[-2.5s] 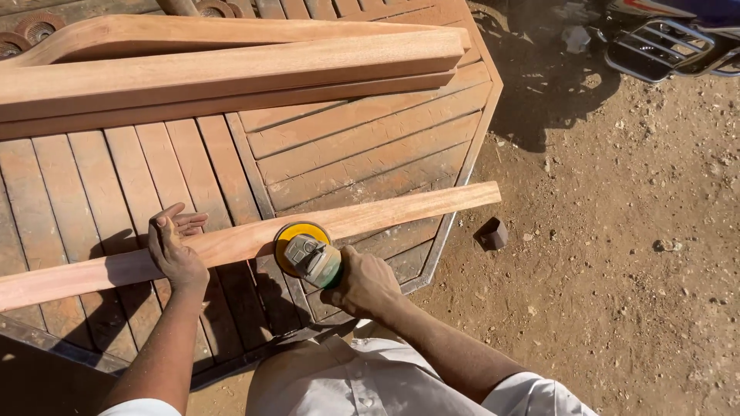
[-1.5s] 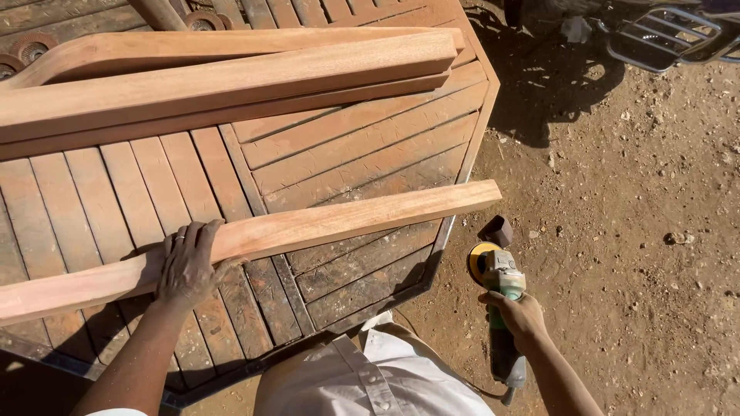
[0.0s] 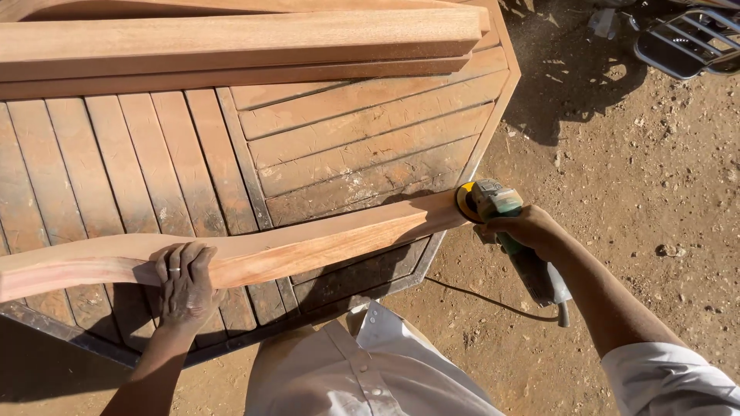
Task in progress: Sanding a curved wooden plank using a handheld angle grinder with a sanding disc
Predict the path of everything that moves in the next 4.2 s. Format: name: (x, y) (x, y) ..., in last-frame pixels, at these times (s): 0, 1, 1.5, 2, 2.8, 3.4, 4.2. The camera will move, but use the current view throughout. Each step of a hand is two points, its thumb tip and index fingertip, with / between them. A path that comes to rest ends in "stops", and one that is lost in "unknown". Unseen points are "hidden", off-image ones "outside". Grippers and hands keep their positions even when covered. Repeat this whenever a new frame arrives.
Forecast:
curved wooden plank: (121, 259) (105, 256) (108, 248) (24, 258) (46, 252) (39, 257) (63, 257)
green angle grinder with yellow sanding disc: (515, 231) (491, 278) (402, 277) (102, 242) (122, 236) (327, 241) (323, 360)
left hand: (221, 287)/(214, 250) (227, 273)/(213, 236) (234, 257)/(202, 219) (61, 291)/(5, 276) (56, 305)/(16, 276) (25, 308)/outside (261, 333)/(273, 314)
right hand: (480, 227)/(500, 234) (464, 278)/(476, 279) (373, 277)/(391, 282) (56, 258)/(110, 246) (76, 255)/(134, 239) (293, 241)/(322, 245) (299, 359)/(317, 362)

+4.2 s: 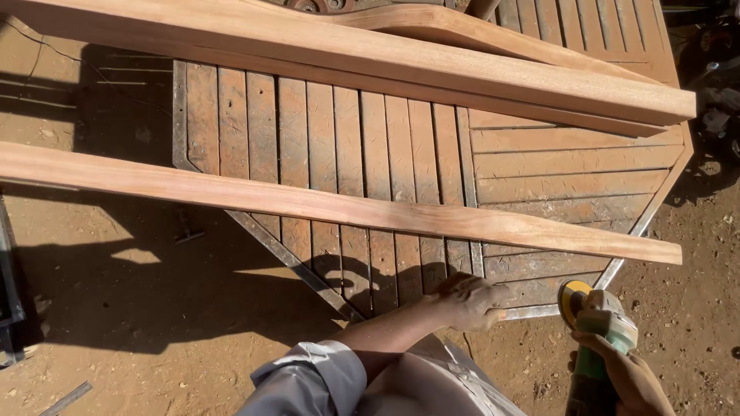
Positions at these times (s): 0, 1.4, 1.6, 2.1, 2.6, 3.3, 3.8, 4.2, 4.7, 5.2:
curved wooden plank: (335, 208) (335, 208) (335, 208) (289, 205) (291, 202) (316, 206) (354, 207) (355, 209) (360, 207) (409, 252)
green angle grinder with yellow sanding disc: (599, 341) (421, 221) (402, 216) (252, 184) outside outside (99, 163) (171, 251) (219, 353) outside
left hand: (501, 311)/(514, 298) (11, 186)/outside outside outside outside outside outside outside (83, 197)/(80, 155) (176, 242)/(173, 230)
right hand: (576, 335)/(577, 344) (392, 221)/(421, 223) (374, 214)/(394, 218) (220, 180)/(249, 191) outside outside (69, 166)/(116, 177) (160, 238)/(169, 259) (205, 329)/(222, 335) (299, 402)/(307, 413)

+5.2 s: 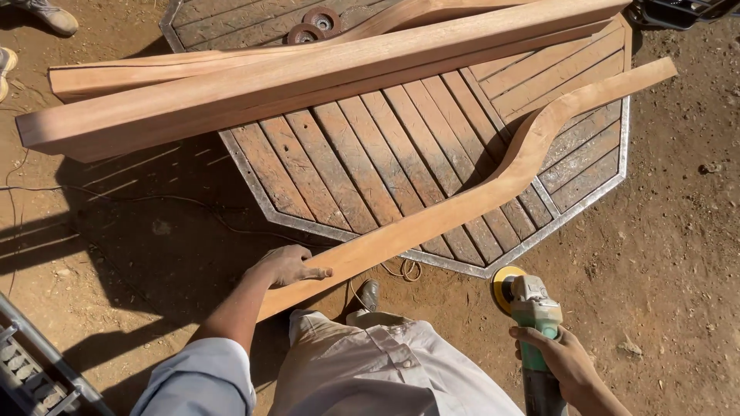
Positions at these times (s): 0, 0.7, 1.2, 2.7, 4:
curved wooden plank: (474, 203) (493, 178) (498, 174) (501, 177) (505, 178)
green angle grinder with yellow sanding disc: (536, 339) (514, 307) (476, 250) (398, 212) (346, 205)
left hand: (335, 274)/(309, 271) (314, 260)/(285, 229) (303, 233)/(290, 204) (289, 238)/(283, 212) (275, 259)/(283, 235)
right hand: (514, 332)/(521, 337) (492, 309)/(500, 309) (452, 248)/(472, 247) (380, 224)/(405, 217) (327, 217)/(354, 211)

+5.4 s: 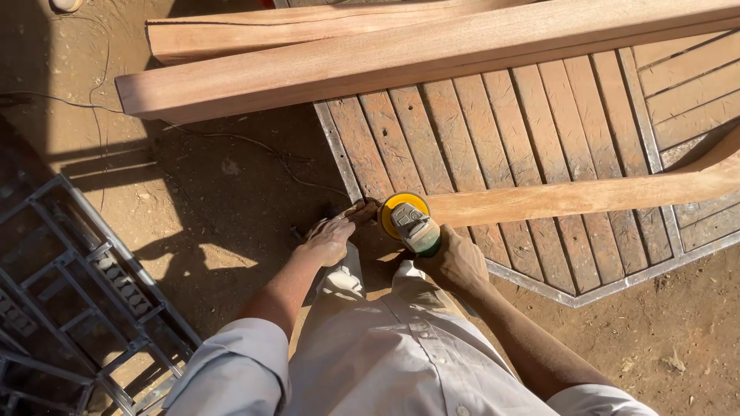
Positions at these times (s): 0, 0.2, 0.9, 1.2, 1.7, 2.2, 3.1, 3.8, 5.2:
curved wooden plank: (624, 193) (623, 193) (621, 191) (618, 192) (620, 192) (628, 191) (638, 190) (646, 190) (660, 186)
green angle grinder with yellow sanding disc: (423, 238) (462, 235) (545, 251) (478, 252) (548, 263) (466, 250) (521, 251) (634, 228) (665, 216)
left hand: (347, 239)/(361, 232) (342, 241)/(367, 223) (350, 237)/(370, 210) (338, 240)/(361, 215) (346, 237)/(369, 210) (379, 228)/(366, 215) (387, 243)/(395, 199) (389, 225)/(390, 198) (387, 230)/(384, 197)
right hand: (409, 258)/(437, 245) (440, 252)/(468, 242) (512, 251)/(542, 258) (456, 267)/(485, 252) (517, 263)/(547, 265) (457, 269)/(479, 252) (517, 278)/(532, 259) (609, 240)/(627, 232) (643, 218)/(655, 220)

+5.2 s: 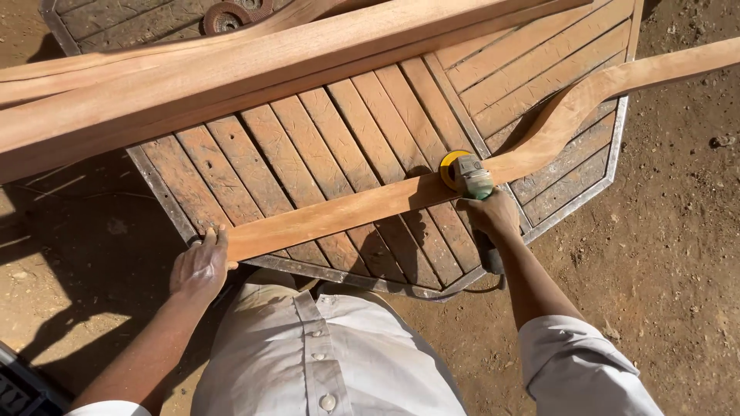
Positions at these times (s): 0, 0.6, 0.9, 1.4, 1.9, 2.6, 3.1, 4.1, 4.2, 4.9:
curved wooden plank: (486, 172) (472, 178) (486, 171) (471, 176) (470, 174) (456, 183) stops
green angle grinder with yellow sanding disc: (480, 199) (352, 241) (478, 219) (390, 233) (468, 233) (299, 258) (301, 257) (205, 282) (222, 267) (212, 271)
left hand: (228, 264)/(220, 231) (227, 264)/(219, 228) (221, 263)/(213, 233) (223, 266)/(219, 230) (212, 250)/(209, 235) (154, 240)/(203, 240) (145, 234)/(192, 232) (139, 235)/(194, 233) (138, 238)/(186, 233) (123, 256)/(158, 251)
right hand: (460, 205)/(477, 204) (349, 267)/(370, 247) (458, 231)/(479, 224) (377, 257)/(402, 240) (441, 240)/(470, 239) (282, 284)/(314, 264) (271, 278)/(303, 264) (188, 310)/(229, 286) (205, 294)/(242, 275) (198, 297)/(236, 277)

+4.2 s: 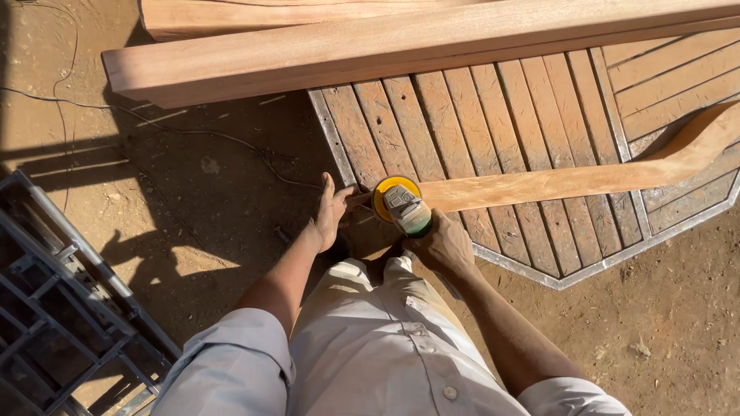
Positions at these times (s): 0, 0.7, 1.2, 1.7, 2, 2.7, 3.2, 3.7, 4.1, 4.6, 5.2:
green angle grinder with yellow sanding disc: (414, 218) (408, 220) (521, 220) (470, 227) (540, 243) (515, 248) (407, 240) (524, 248) (423, 243) (521, 236) (550, 227)
left hand: (325, 177)/(343, 181) (292, 192)/(307, 194) (246, 261)/(260, 267) (297, 215)/(305, 217) (348, 202)/(352, 195) (265, 212)/(276, 208) (286, 214)/(299, 210) (281, 239)/(294, 232) (300, 194)/(296, 184) (289, 240)/(282, 232) (293, 241)/(286, 224)
right hand: (400, 239)/(426, 229) (398, 241)/(423, 230) (492, 218)/(516, 225) (449, 242)/(469, 235) (511, 241)/(539, 245) (493, 252)/(512, 252) (399, 261)/(422, 246) (495, 252)/(518, 255) (414, 262)/(436, 248) (494, 243)/(515, 240) (525, 232)/(545, 234)

